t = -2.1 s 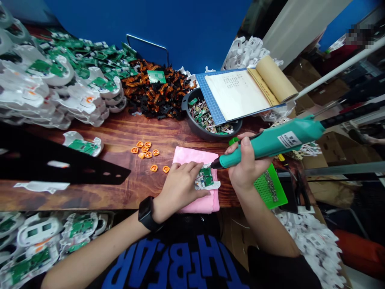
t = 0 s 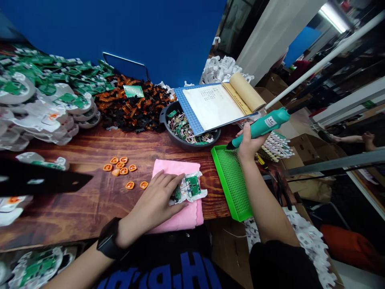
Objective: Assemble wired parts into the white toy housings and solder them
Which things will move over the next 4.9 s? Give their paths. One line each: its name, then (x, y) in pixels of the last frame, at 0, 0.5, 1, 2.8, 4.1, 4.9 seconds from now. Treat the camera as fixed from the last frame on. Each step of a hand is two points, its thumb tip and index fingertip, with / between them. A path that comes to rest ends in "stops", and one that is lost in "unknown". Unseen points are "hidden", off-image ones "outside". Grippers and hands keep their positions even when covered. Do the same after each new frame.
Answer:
teal electric screwdriver: (260, 128) (263, 132) (274, 132) hidden (270, 194) (268, 130)
white toy housing with green circuit boards: (188, 188) (189, 187) (187, 187) hidden (186, 196) (188, 190)
right hand: (249, 124)/(261, 125) (246, 124)/(252, 128) (259, 124)/(262, 127) unknown

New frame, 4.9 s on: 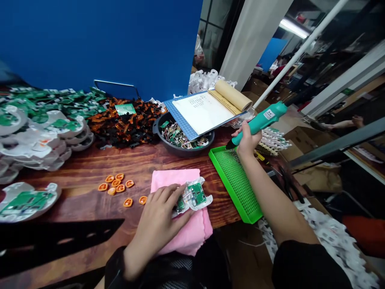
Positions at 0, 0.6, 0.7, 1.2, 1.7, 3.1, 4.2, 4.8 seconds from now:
teal electric screwdriver: (259, 124) (256, 123) (257, 124) (265, 147) (249, 161) (264, 131) (257, 127) (269, 128)
right hand: (245, 121)/(246, 123) (242, 121)/(244, 125) (245, 120)/(247, 124) (247, 140)/(244, 145) (224, 162)/(225, 161) (248, 129)/(251, 130) (241, 126)/(243, 127) (255, 124)/(255, 126)

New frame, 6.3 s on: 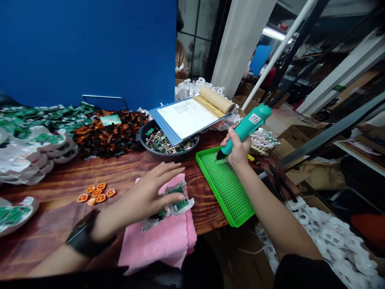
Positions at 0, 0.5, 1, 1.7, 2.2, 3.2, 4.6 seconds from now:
teal electric screwdriver: (245, 129) (244, 132) (240, 131) (227, 144) (207, 158) (170, 163) (257, 144)
left hand: (184, 197)/(187, 170) (136, 227)/(135, 199) (157, 232)/(150, 197) (164, 224)/(157, 198) (165, 224)/(157, 199) (166, 224)/(157, 203) (162, 224)/(158, 202)
right hand: (231, 128)/(231, 129) (227, 132)/(229, 132) (225, 130)/(227, 132) (208, 145)/(211, 145) (184, 161)/(188, 159) (143, 177)/(153, 169) (243, 138)/(240, 139)

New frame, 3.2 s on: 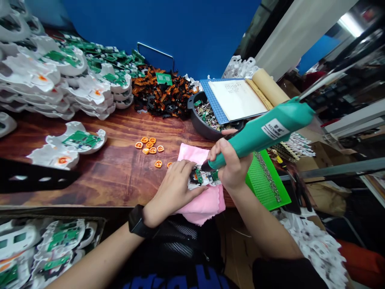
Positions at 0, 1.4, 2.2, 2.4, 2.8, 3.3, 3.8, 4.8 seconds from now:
teal electric screwdriver: (259, 135) (338, 144) (353, 159) (355, 162) (293, 153) (286, 154) (273, 153) (303, 140)
white toy housing with green circuit boards: (202, 177) (209, 173) (210, 169) (210, 169) (204, 174) (203, 174) (201, 176) (207, 173)
left hand: (206, 187)/(198, 168) (212, 185)/(211, 167) (228, 182)/(225, 185) (225, 192)/(228, 170) (206, 186)/(201, 166) (205, 187)/(201, 166) (205, 188)/(200, 165) (204, 184)/(199, 165)
right hand: (225, 140)/(227, 136) (322, 134)/(314, 135) (322, 151)/(313, 146) (315, 156)/(309, 150) (253, 154)/(253, 149) (236, 157)/(239, 151) (226, 161)/(230, 157) (283, 133)/(284, 134)

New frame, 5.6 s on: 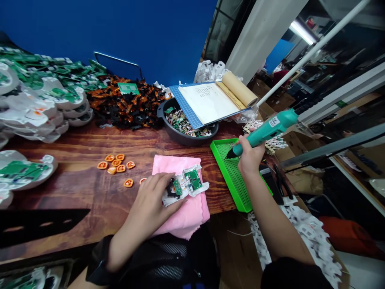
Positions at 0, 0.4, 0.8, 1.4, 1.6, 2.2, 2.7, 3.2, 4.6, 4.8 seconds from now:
teal electric screwdriver: (265, 132) (289, 133) (231, 135) (226, 138) (227, 138) (241, 149) (240, 144) (224, 141) (275, 135) (294, 142)
left hand: (182, 197)/(176, 176) (183, 197)/(176, 178) (184, 199)/(177, 179) (185, 199)/(176, 180) (187, 201)/(177, 178) (171, 192)/(177, 189) (184, 201)/(175, 174) (184, 200)/(177, 179) (184, 197)/(177, 175) (184, 198)/(180, 175)
right hand: (242, 136)/(253, 132) (261, 132)/(268, 132) (205, 135)/(210, 133) (195, 141)/(204, 135) (199, 141)/(206, 136) (212, 151)/(217, 142) (202, 151)/(212, 141) (188, 149)/(197, 141) (258, 131)/(257, 133) (278, 134)/(272, 137)

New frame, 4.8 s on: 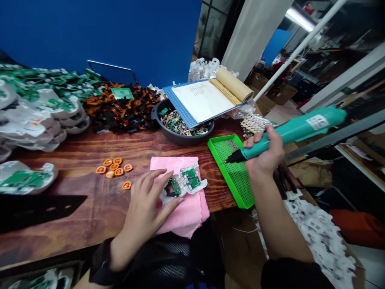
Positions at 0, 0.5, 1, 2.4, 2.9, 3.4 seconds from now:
teal electric screwdriver: (288, 134) (299, 152) (291, 157) (286, 163) (254, 178) (234, 164)
left hand: (180, 197)/(175, 175) (196, 202)/(202, 195) (191, 200)/(193, 203) (174, 210)/(182, 188) unknown
right hand: (271, 127)/(266, 131) (272, 143)/(261, 144) (269, 151)/(260, 148) (281, 152)/(268, 147) (263, 163)/(256, 157) (206, 163)/(209, 156)

